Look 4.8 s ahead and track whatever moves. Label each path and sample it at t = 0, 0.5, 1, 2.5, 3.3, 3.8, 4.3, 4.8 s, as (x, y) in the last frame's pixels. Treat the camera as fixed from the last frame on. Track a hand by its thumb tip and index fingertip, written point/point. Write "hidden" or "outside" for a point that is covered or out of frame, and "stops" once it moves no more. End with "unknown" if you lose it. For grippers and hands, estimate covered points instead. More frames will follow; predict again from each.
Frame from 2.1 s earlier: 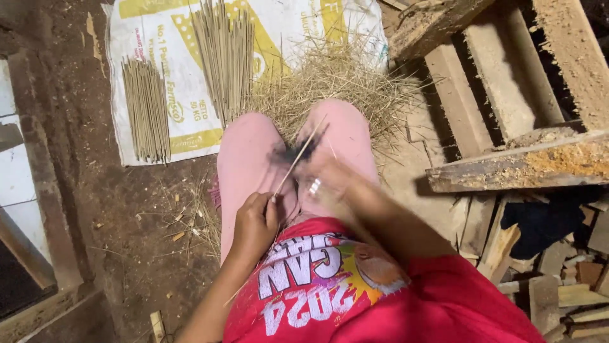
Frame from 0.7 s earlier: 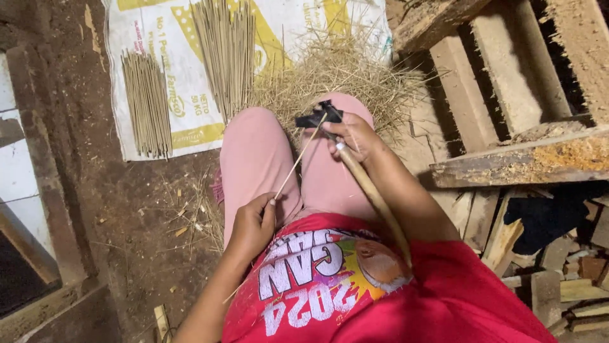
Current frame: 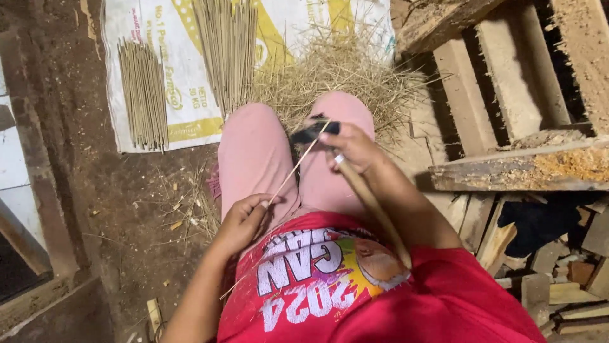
knife with long wooden handle: (364, 193) (356, 200) (338, 227) (322, 202) (271, 139) (233, 152) (260, 119) (405, 164)
thin bamboo stick: (270, 201) (265, 198) (248, 225) (248, 172) (139, 153) hidden hidden hidden
left hand: (265, 206)/(281, 201) (270, 197)/(272, 194) (272, 196)/(273, 195) (222, 223)/(224, 220) (138, 165)/(136, 163) (167, 137)/(157, 133) (179, 135)/(148, 126) (224, 108)/(231, 113)
right hand: (319, 134)/(319, 132) (315, 136)/(312, 132) (285, 184)/(282, 180) (259, 153)/(253, 148) (220, 90)/(221, 89) (197, 111)/(201, 112) (245, 55)/(247, 58) (397, 88)/(386, 91)

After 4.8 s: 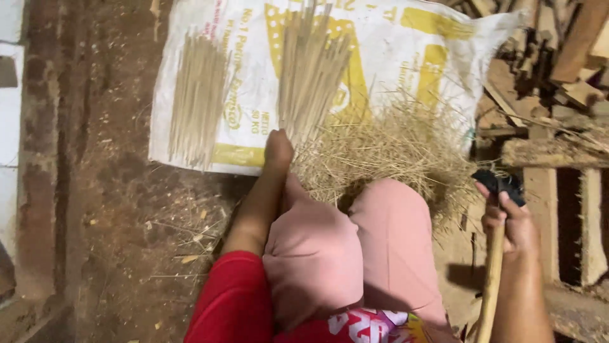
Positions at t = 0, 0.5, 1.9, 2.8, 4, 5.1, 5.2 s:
knife with long wooden handle: (493, 272) (507, 303) (478, 293) (432, 318) (483, 285) (461, 293) (422, 308)
thin bamboo stick: hidden (296, 111) (389, 260) (396, 246) (431, 245) (407, 239) (381, 250)
left hand: (282, 134)/(284, 139) (275, 150)/(280, 150) (354, 296)/(355, 294) (367, 274)/(367, 273) (381, 279)/(380, 280) (369, 269)/(368, 271) (373, 257)/(374, 261)
right hand: (504, 192)/(483, 185) (526, 228)/(518, 220) (475, 212)/(474, 205) (404, 258)/(398, 236) (496, 203)/(503, 204) (458, 210)/(447, 182) (387, 247)/(378, 232)

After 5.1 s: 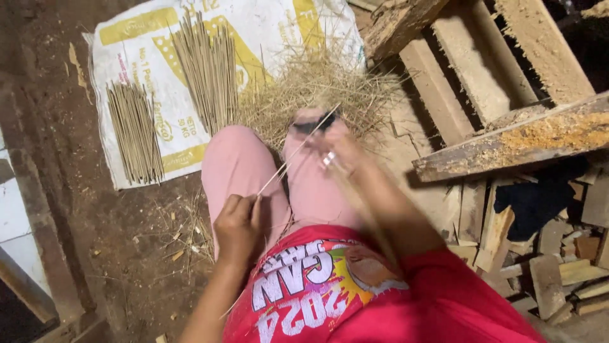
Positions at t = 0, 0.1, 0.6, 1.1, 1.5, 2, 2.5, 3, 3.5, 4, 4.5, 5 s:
knife with long wooden handle: (354, 195) (330, 221) (343, 212) (343, 223) (346, 230) (363, 209) (345, 215) (356, 211) (367, 194) (357, 193) (347, 197) (358, 187)
thin bamboo stick: (284, 167) (265, 183) (262, 197) (265, 213) (273, 222) (141, 211) (231, 214) (261, 195) (264, 201) (264, 202) (264, 203) (268, 209)
left hand: (259, 200)/(258, 202) (261, 190)/(261, 193) (269, 203)/(267, 203) (273, 207)/(275, 209) (281, 214)/(283, 220) (142, 216)/(172, 194) (251, 192)/(258, 182) (262, 204)/(259, 201) (261, 213)/(260, 212) (265, 209)/(267, 204) (262, 208)/(267, 207) (265, 212)/(273, 214)
right hand: (308, 127)/(301, 111) (274, 180)/(268, 172) (277, 168)/(280, 149) (292, 178)/(290, 174) (294, 186)/(295, 179) (333, 153)/(329, 144) (299, 151)/(293, 147) (314, 140)/(313, 137) (329, 117)/(330, 118) (318, 129)/(320, 131) (293, 154)/(294, 145) (308, 129)/(309, 108)

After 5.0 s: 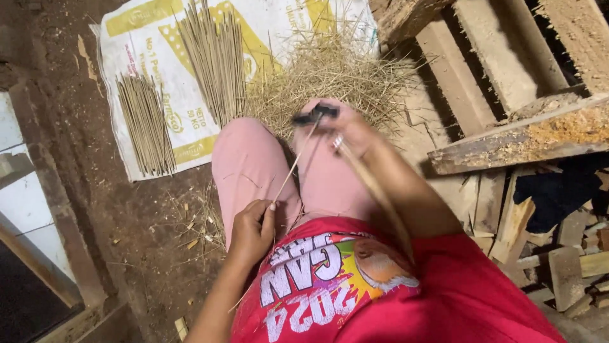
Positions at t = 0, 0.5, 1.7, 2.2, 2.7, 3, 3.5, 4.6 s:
knife with long wooden handle: (367, 179) (367, 176) (358, 201) (352, 210) (339, 225) (375, 189) (368, 198) (368, 199)
thin bamboo stick: (274, 203) (273, 205) (266, 208) (250, 230) (242, 241) (224, 210) (309, 148) (286, 177)
left hand: (272, 207)/(279, 208) (272, 209)/(279, 199) (267, 210)/(272, 208) (269, 208)/(268, 208) (270, 205)/(267, 208) (226, 212)/(226, 208) (271, 214)/(277, 209) (251, 223)/(253, 221)
right hand: (314, 120)/(315, 97) (317, 111)/(317, 105) (307, 142)/(304, 130) (294, 152)/(302, 153) (282, 189)/(281, 180) (351, 107)/(322, 112) (322, 135)/(319, 126) (317, 139)/(315, 136)

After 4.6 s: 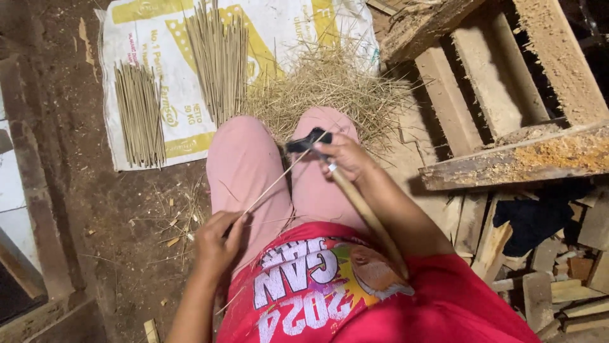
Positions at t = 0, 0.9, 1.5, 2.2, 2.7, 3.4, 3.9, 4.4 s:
knife with long wooden handle: (360, 205) (275, 160) (231, 175) (301, 170) (308, 173) (309, 168) (321, 191) (313, 258)
thin bamboo stick: (281, 177) (141, 173) hidden hidden hidden hidden hidden hidden
thin bamboo stick: hidden hidden hidden hidden hidden (187, 95) (154, 91) (263, 175)
left hand: (242, 219)/(244, 218) (146, 191)/(143, 187) (158, 167)/(158, 170) (217, 124)/(216, 124) (218, 127)/(211, 120) (190, 126)/(194, 125) (154, 126)/(160, 122) (233, 228)/(235, 224)
right hand: (315, 142)/(313, 139) (215, 108)/(220, 106) (184, 146)/(189, 148) (268, 135)/(272, 136) (277, 145)/(275, 145) (268, 131)/(272, 128) (277, 134)/(282, 132) (252, 199)/(258, 206)

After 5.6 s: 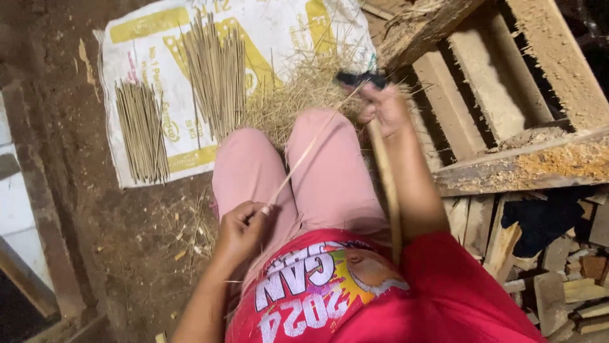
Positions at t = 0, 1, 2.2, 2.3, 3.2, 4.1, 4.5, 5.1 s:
knife with long wooden handle: (384, 167) (342, 223) (395, 171) (365, 202) (370, 186) (344, 212) (353, 205) (353, 204)
thin bamboo stick: (303, 157) (286, 173) (296, 162) (291, 164) (287, 169) (280, 173) (266, 199) (263, 212)
left hand: (268, 217)/(274, 218) (268, 206)/(272, 205) (258, 212)/(255, 213) (267, 204)/(265, 205) (260, 204)/(258, 206) (265, 192)/(263, 194) (269, 206)/(264, 191) (274, 205)/(274, 209)
right hand: (369, 85)/(371, 83) (282, 179)/(283, 171) (370, 92)/(363, 80) (321, 139)/(338, 134) (325, 127)/(319, 109) (295, 166)/(291, 161) (299, 147)/(297, 142) (305, 149)/(305, 144)

